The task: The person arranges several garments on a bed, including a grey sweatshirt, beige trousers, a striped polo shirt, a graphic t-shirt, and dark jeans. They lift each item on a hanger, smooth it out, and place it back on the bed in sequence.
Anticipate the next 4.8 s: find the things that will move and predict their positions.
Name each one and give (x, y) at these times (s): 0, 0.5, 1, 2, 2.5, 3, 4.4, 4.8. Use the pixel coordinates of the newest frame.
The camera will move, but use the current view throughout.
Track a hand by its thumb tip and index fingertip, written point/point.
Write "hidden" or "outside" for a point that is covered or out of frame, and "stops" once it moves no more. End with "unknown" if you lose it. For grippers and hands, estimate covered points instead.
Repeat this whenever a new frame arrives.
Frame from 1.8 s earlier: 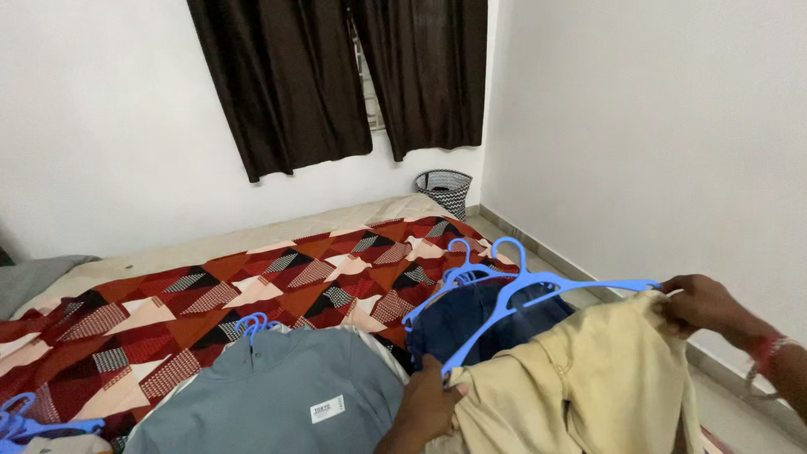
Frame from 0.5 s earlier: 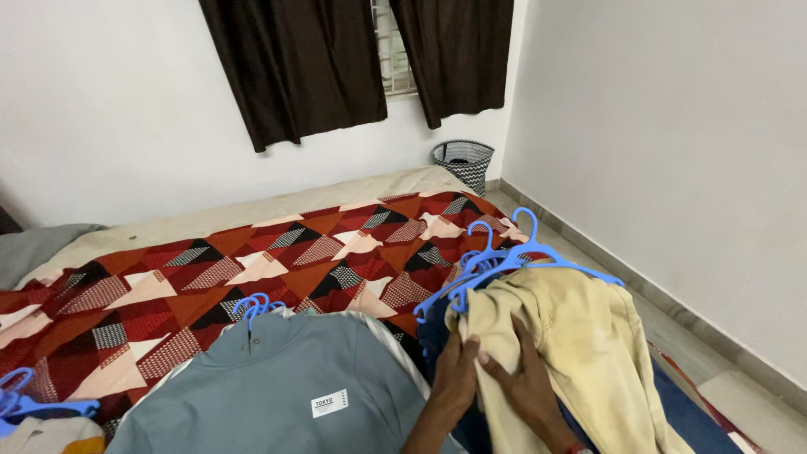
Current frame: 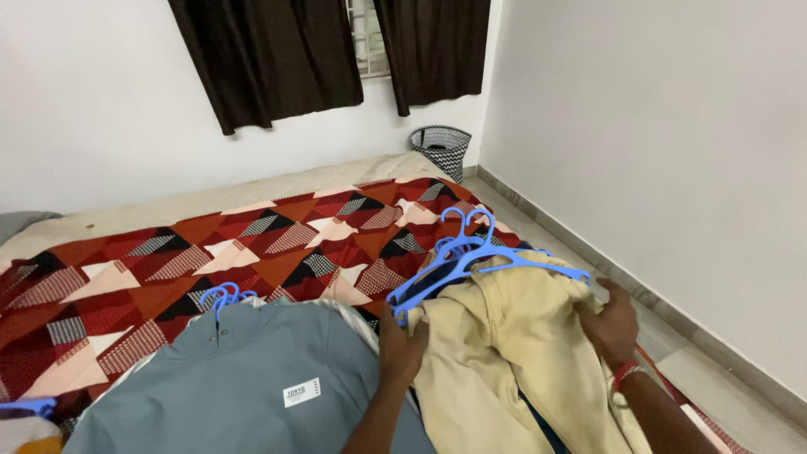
beige trousers on a blue hanger: (517, 366) (531, 383) (566, 444) outside hidden outside (514, 367) (524, 372)
left hand: (423, 325)/(394, 304) (417, 353)/(407, 342) outside/(433, 433) outside/(530, 411) unknown
right hand: (576, 302)/(596, 289) (603, 315)/(595, 314) (607, 357)/(588, 349) outside unknown

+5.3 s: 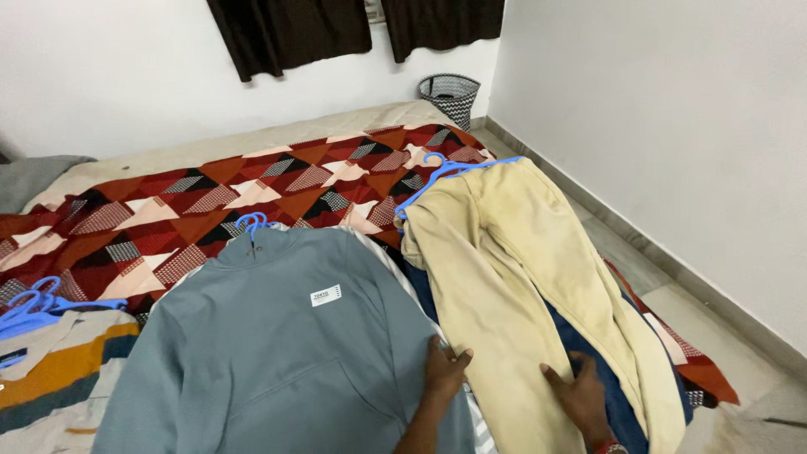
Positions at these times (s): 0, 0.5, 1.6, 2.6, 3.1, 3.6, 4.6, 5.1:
beige trousers on a blue hanger: (523, 284) (521, 289) (517, 296) (525, 290) (526, 292) (527, 293) (541, 310) (543, 312)
left hand: (472, 348)/(446, 331) (451, 368)/(446, 367) (476, 408)/(468, 424) (582, 385)/(575, 351) (572, 397)/(575, 356) (575, 398)/(573, 358) (485, 394)/(470, 353) (408, 406)/(395, 374)
right hand: (541, 366)/(575, 353) (583, 417)/(598, 404) (621, 367)/(634, 370) (682, 382)/(674, 387) (743, 388)/(742, 377) (760, 418)/(775, 427) (559, 425)/(561, 375) (495, 452)/(505, 396)

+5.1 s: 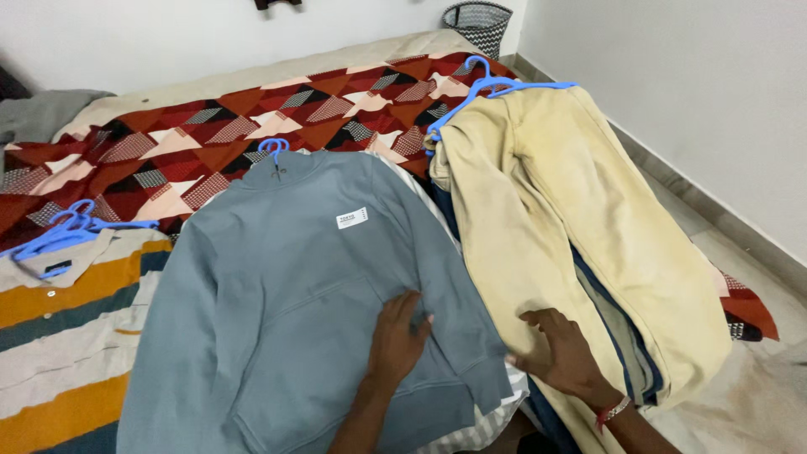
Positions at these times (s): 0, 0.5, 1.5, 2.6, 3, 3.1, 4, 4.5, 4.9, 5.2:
striped polo shirt on a blue hanger: (66, 347) (66, 347) (66, 347) (66, 347) (66, 347) (66, 347) (66, 347) (66, 347) outside outside
left hand: (431, 318)/(420, 291) (315, 299)/(313, 295) (213, 440)/(158, 423) outside/(131, 439) (137, 407)/(115, 419) (119, 377)/(87, 391) (133, 362)/(110, 361) (103, 371)/(102, 364) (76, 379)/(70, 372) (34, 406)/(32, 407)
right hand: (512, 361)/(523, 314) (471, 273)/(479, 310) (339, 396)/(347, 331) (202, 426)/(194, 340) (218, 426)/(209, 338) (218, 426)/(207, 339) (216, 425)/(213, 337) stops

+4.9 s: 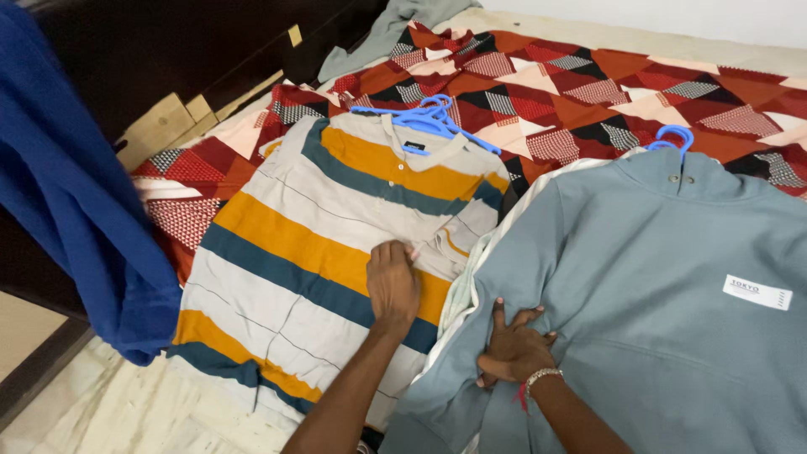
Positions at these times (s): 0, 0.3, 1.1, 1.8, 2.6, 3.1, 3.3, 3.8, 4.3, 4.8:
striped polo shirt on a blue hanger: (338, 256) (335, 268) (369, 372) (373, 380) (345, 444) outside outside outside outside outside
left hand: (409, 260)/(409, 251) (395, 270)/(390, 268) (396, 318)/(404, 312) (346, 399)/(369, 346) (402, 375)/(398, 347) (391, 302)/(375, 314) (395, 302)/(396, 293) (294, 405)/(299, 378) (325, 375)/(336, 343) (329, 363)/(325, 299)
right hand: (480, 385)/(505, 301) (475, 383)/(502, 299) (514, 336)/(515, 307) (477, 379)/(473, 326) (458, 407)/(448, 361) outside/(484, 449) outside/(513, 398) (688, 410)/(710, 377) (769, 433)/outside outside

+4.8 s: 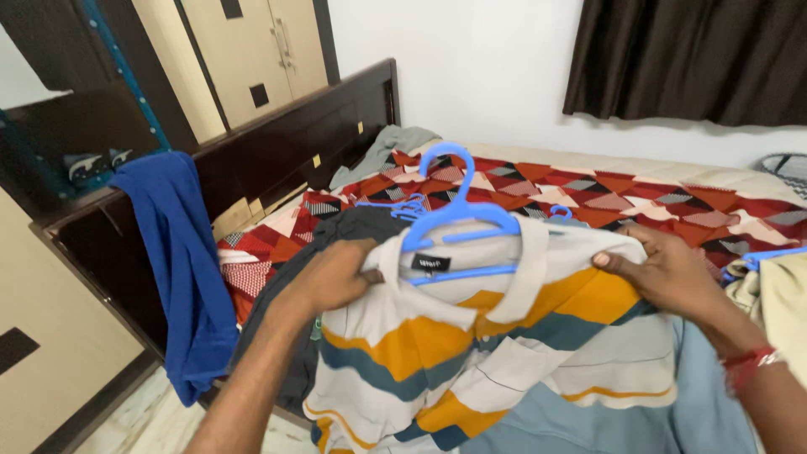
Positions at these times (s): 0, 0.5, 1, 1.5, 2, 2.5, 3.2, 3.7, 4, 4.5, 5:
striped polo shirt on a blue hanger: (479, 359) (515, 270) (675, 212) (753, 241) (674, 285) (666, 295) (699, 334) (654, 347) (679, 327) (711, 312) (621, 347)
left hand: (382, 276)/(378, 257) (406, 118)/(390, 101) (489, 15)/outside (597, 121)/(593, 56) (609, 96)/(593, 77) (594, 125)/(587, 121) (641, 143)/(613, 133) (551, 257)/(567, 194) (569, 178)/(536, 156) (533, 85)/(556, 47) (503, 230)/(499, 195)
right hand: (594, 256)/(593, 247) (771, 59)/(760, 99) outside outside outside outside outside outside outside outside outside

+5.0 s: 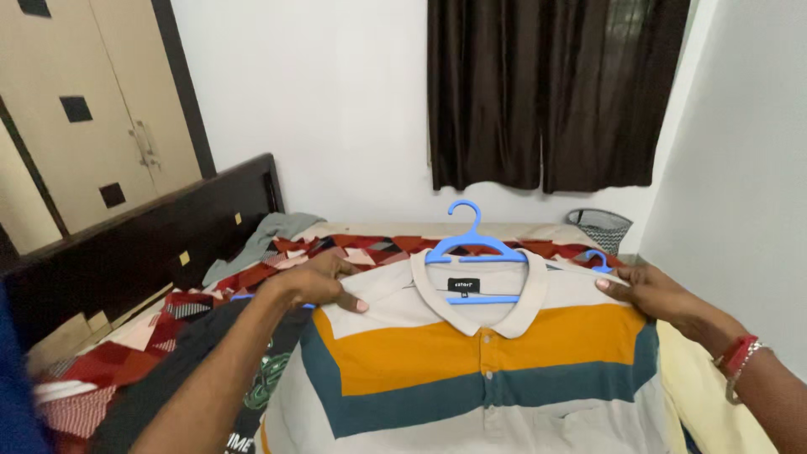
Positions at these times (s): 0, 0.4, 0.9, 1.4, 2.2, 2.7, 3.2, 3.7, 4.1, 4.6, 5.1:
striped polo shirt on a blue hanger: (479, 397) (460, 450) (448, 442) (451, 385) (456, 386) (459, 379) (455, 379) (454, 387) (454, 392) (457, 396) (453, 404)
left hand: (364, 310)/(360, 275) (361, 378)/(348, 366) (354, 370)/(350, 368) (369, 300)/(365, 297) (380, 336)/(364, 326) (331, 321)/(328, 327) (337, 348)/(322, 342) (325, 361)/(316, 345) (369, 403)/(353, 408) (337, 414)/(334, 411) (372, 432)/(360, 430)
right hand: (594, 279)/(598, 295) (565, 378)/(576, 384) (545, 369)/(537, 369) (528, 302)/(524, 300) (518, 327)/(536, 334) (559, 318)/(567, 318) (574, 338)/(582, 327) (567, 374)/(587, 369) (532, 396)/(549, 400) (569, 392)/(580, 391) (552, 435)/(556, 445)

